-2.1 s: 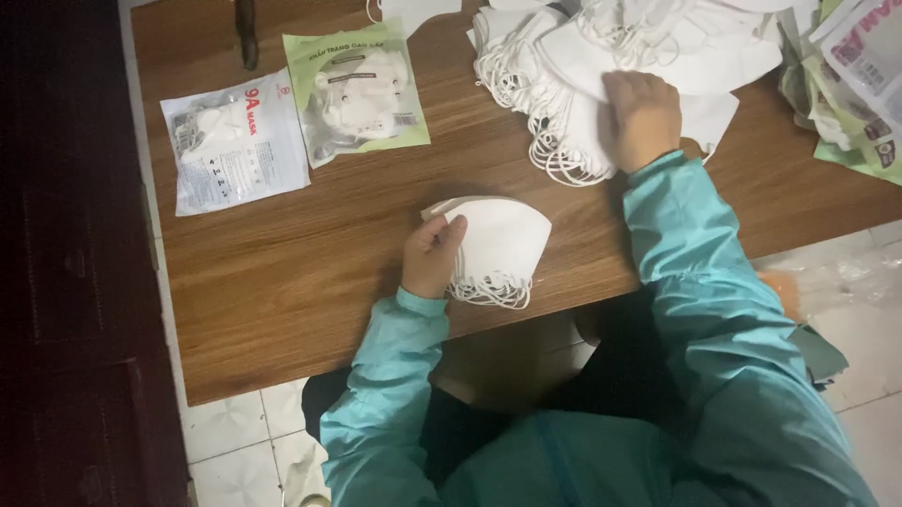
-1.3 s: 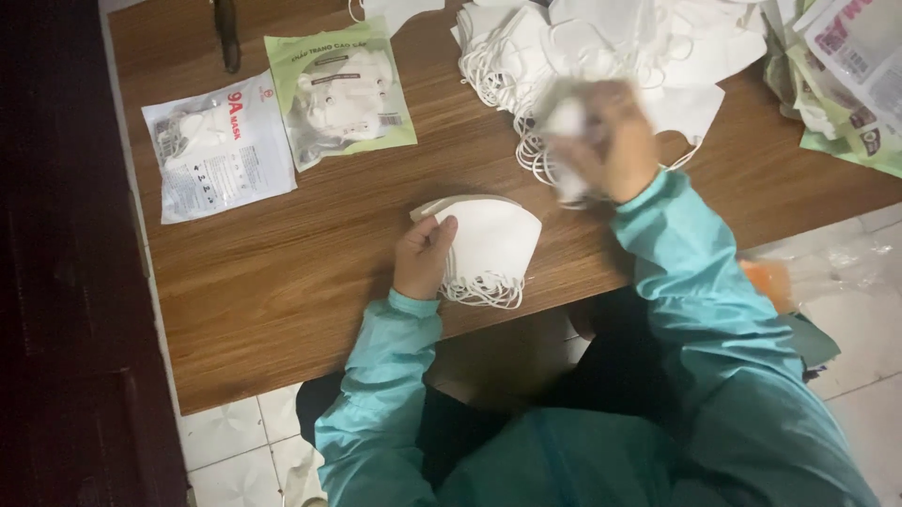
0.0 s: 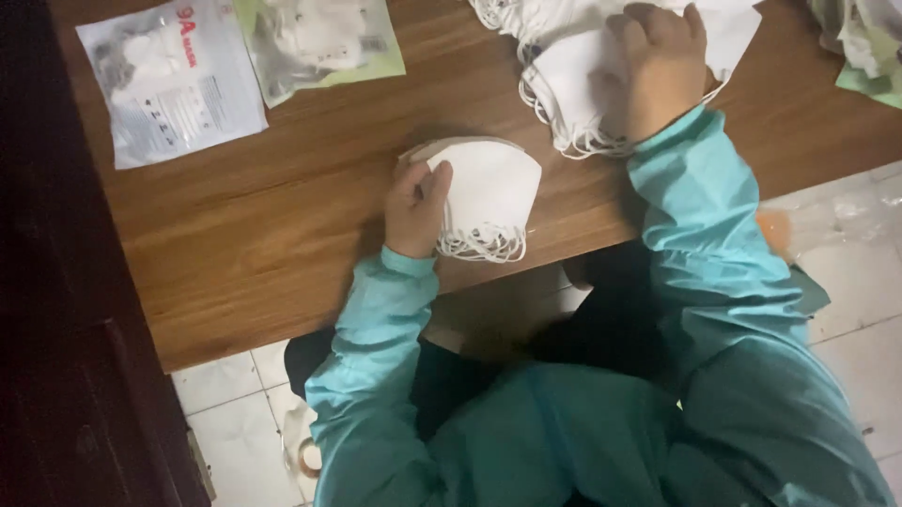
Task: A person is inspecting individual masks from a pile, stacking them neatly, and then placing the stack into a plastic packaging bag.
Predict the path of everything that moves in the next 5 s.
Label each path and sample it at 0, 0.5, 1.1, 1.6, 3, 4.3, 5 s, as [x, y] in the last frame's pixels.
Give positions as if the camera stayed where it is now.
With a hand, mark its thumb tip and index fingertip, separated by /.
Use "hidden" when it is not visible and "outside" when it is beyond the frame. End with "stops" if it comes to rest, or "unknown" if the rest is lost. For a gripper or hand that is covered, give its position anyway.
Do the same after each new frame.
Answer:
stack of white folded masks: [486, 193] [477, 189] [487, 206] [469, 186] [462, 187] [471, 187] [479, 200]
white folded mask: [578, 77] [583, 138] [494, 199] hidden hidden hidden hidden
white folded mask: hidden hidden [597, 77] [575, 79] [548, 157] hidden hidden
white folded mask: hidden hidden hidden hidden hidden [586, 97] [500, 196]
left hand: [445, 166]/[450, 184] [433, 172]/[446, 169] [456, 172]/[465, 164] [413, 161]/[420, 144] [425, 163]/[425, 151] [428, 163]/[431, 146] [452, 170]/[460, 157]
right hand: [603, 75]/[617, 19] [602, 111]/[603, 94] [493, 171]/[500, 164] [593, 87]/[607, 17] [533, 152]/[547, 115] [593, 86]/[615, 42] [488, 188]/[499, 164]

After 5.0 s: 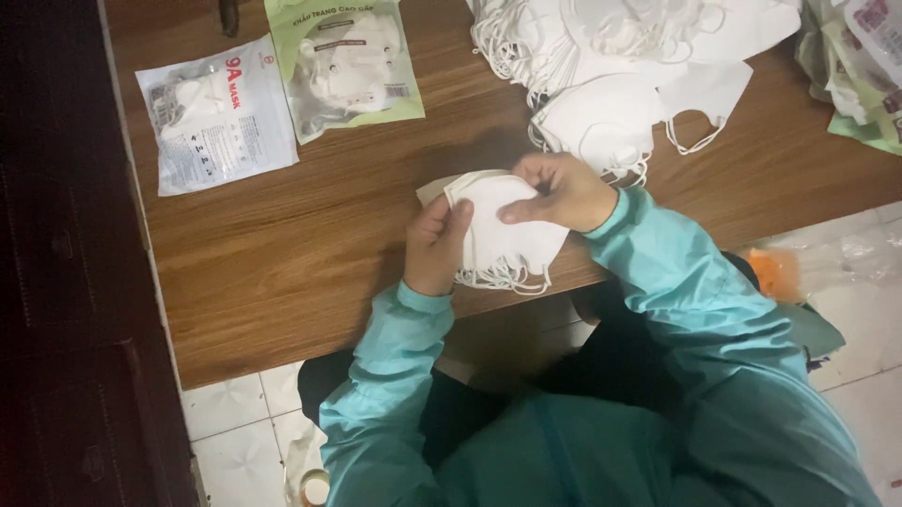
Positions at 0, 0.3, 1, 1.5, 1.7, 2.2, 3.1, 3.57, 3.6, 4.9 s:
stack of white folded masks: [490, 228] [496, 228] [492, 226] [494, 219] [482, 205] [495, 223] [486, 214] [480, 215] [481, 215] [478, 208]
white folded mask: hidden [587, 125] [587, 125] [587, 128] [596, 133] [540, 214] hidden hidden hidden hidden
white folded mask: hidden hidden hidden hidden hidden hidden [578, 127] [591, 145] [588, 152] hidden
left hand: [466, 200]/[474, 189] [471, 201]/[477, 191] [459, 202]/[431, 158] [457, 201]/[470, 187] [445, 192]/[454, 177] [476, 198]/[477, 190] [452, 191]/[456, 182] [446, 193]/[451, 183] [445, 193]/[450, 179] [427, 199]/[437, 182]
right hand: [499, 218]/[510, 196] [490, 221]/[503, 203] [581, 132]/[598, 74] [602, 111]/[609, 81] [611, 99]/[616, 81] [520, 182]/[526, 170] [594, 135]/[604, 92] [601, 133]/[613, 123] [602, 136]/[612, 127] [567, 148]/[566, 123]

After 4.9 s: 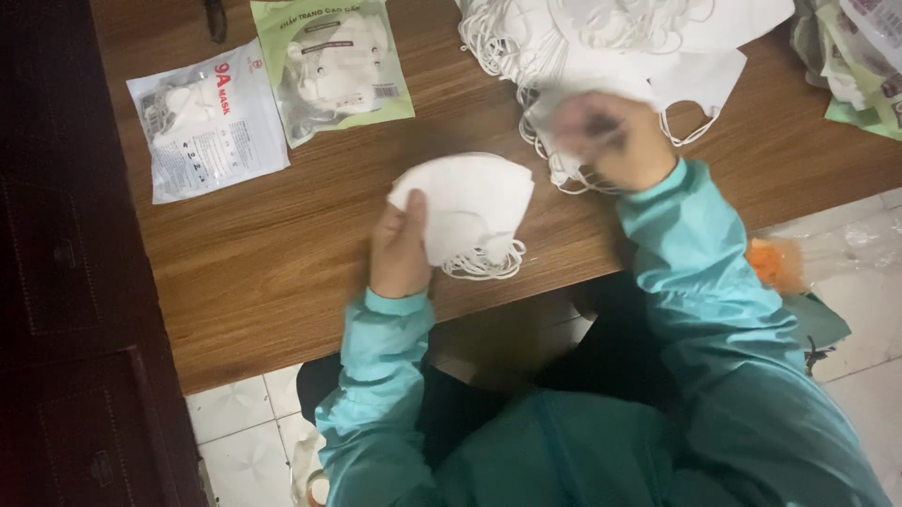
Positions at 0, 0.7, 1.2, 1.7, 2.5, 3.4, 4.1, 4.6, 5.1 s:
stack of white folded masks: [468, 204] [470, 209] [465, 218] [483, 218] [350, 187] [471, 197] [472, 199] [485, 216] [493, 215]
thick stack of white masks: hidden hidden hidden [430, 180] [454, 225] [586, 103] [578, 101] stops
white folded mask: hidden [573, 127] [509, 201] [491, 215] hidden hidden hidden hidden hidden
white folded mask: hidden hidden hidden hidden hidden hidden [604, 108] [507, 216] hidden
left hand: [416, 197]/[427, 180] [428, 193]/[427, 180] [438, 192]/[453, 183] [452, 199]/[459, 197] [304, 180]/[320, 163] [433, 184]/[444, 174] [434, 183]/[442, 178] [460, 192]/[475, 196] [453, 189]/[465, 194]
right hand: [555, 141]/[553, 116] [591, 111]/[605, 94] [508, 186]/[512, 170] [491, 191]/[499, 188] [457, 235]/[461, 176] [603, 112]/[626, 56] [611, 92]/[635, 78] [501, 189]/[505, 185] [595, 100]/[610, 91]

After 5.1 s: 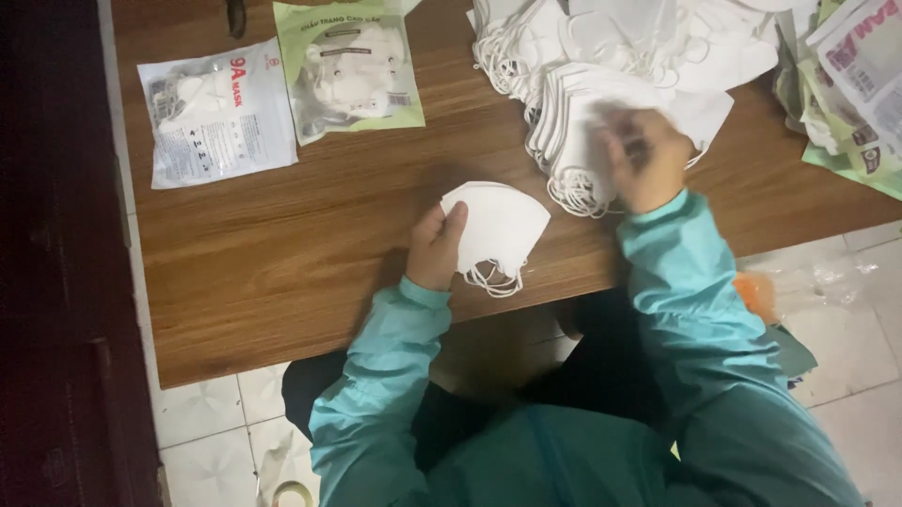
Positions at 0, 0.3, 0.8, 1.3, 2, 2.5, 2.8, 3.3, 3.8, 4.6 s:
stack of white folded masks: [496, 230] [496, 227] [495, 228] [491, 225] [500, 232] [498, 227] [491, 226] [496, 235] [496, 238] [477, 216]
white folded mask: hidden [594, 135] [594, 135] [596, 133] [508, 231] hidden hidden hidden hidden hidden
white folded mask: hidden hidden hidden hidden hidden hidden [590, 142] [590, 87] [504, 234] hidden
left hand: [461, 202]/[470, 207] [460, 204]/[470, 204] [459, 204]/[467, 199] [456, 197]/[461, 198] [477, 206]/[482, 208] [462, 200]/[467, 203] [457, 200]/[460, 199] [460, 215]/[471, 205] [473, 203]/[475, 201] [436, 188]/[444, 185]
right hand: [600, 128]/[614, 121] [605, 143]/[621, 102] [593, 149]/[628, 110] [625, 119]/[637, 109] [500, 215]/[509, 210] [606, 139]/[630, 104] [604, 135]/[624, 118] [621, 71]/[663, 20] [495, 211]/[492, 194] [599, 140]/[610, 94]

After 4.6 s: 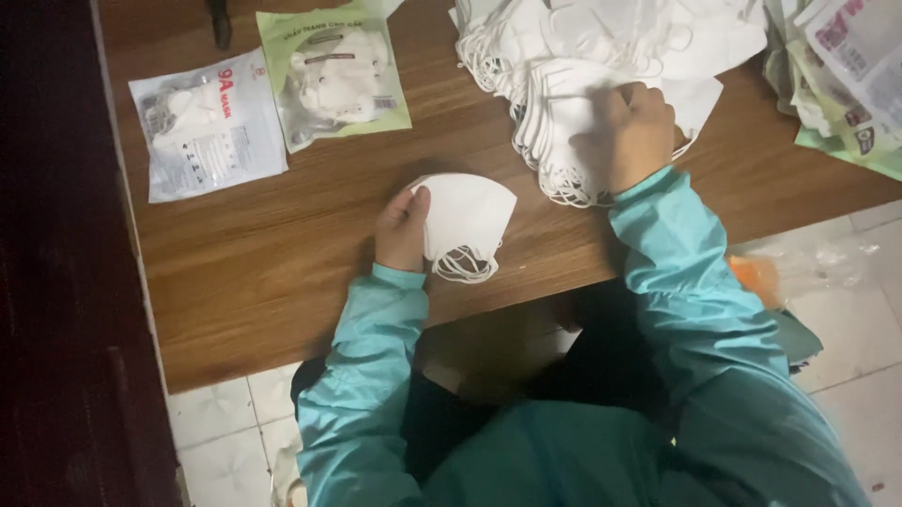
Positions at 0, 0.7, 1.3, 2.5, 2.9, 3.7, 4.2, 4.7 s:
stack of white folded masks: [467, 217] [476, 207] [490, 192] [471, 186] [470, 204] [484, 202] [411, 177] [438, 174]
small stack of white masks: hidden hidden hidden hidden hidden [442, 167] [477, 198] [560, 124]
white folded mask: hidden hidden [589, 126] [591, 127] [517, 200] [491, 202] hidden hidden
left hand: [424, 191]/[433, 186] [443, 172]/[442, 174] [462, 155]/[457, 157] [425, 160]/[427, 155] [451, 169]/[460, 166] [465, 180]/[466, 176] [360, 163]/[363, 158] [385, 151]/[384, 151]
right hand: [588, 134]/[596, 87] [582, 129]/[597, 101] [584, 120]/[603, 98] [622, 92]/[628, 88] [513, 180]/[525, 166] [489, 186]/[497, 177] [473, 207]/[489, 142] [564, 143]/[582, 93]

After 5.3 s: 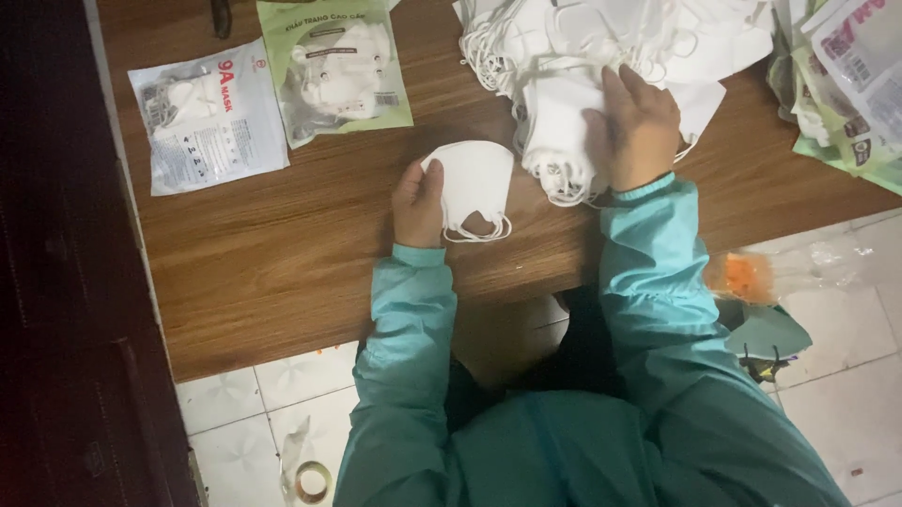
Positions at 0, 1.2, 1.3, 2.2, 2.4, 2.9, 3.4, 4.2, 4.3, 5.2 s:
stack of white folded masks: [472, 183] [487, 207] [487, 208] [460, 190] [462, 191] [475, 202] [475, 195] [475, 188] [474, 190] [479, 195]
small stack of white masks: [567, 130] [573, 150] stops
white folded mask: hidden hidden hidden [558, 122] [547, 64] [489, 206] hidden hidden hidden hidden
left hand: [436, 164]/[444, 156] [458, 183]/[462, 179] [456, 183]/[460, 179] [430, 169]/[433, 165] [430, 173]/[438, 168] [442, 172]/[446, 166] [433, 177]/[435, 170] [446, 174]/[457, 163] [443, 174]/[455, 164] [447, 174]/[448, 197]
right hand: [588, 109]/[607, 68] [494, 183]/[500, 182] [490, 182]/[497, 181] [558, 123]/[593, 90] [576, 50]/[599, 14] [491, 177]/[496, 177] [528, 141]/[533, 137] [574, 114]/[580, 87] [576, 114]/[575, 90] [578, 137]/[593, 93]

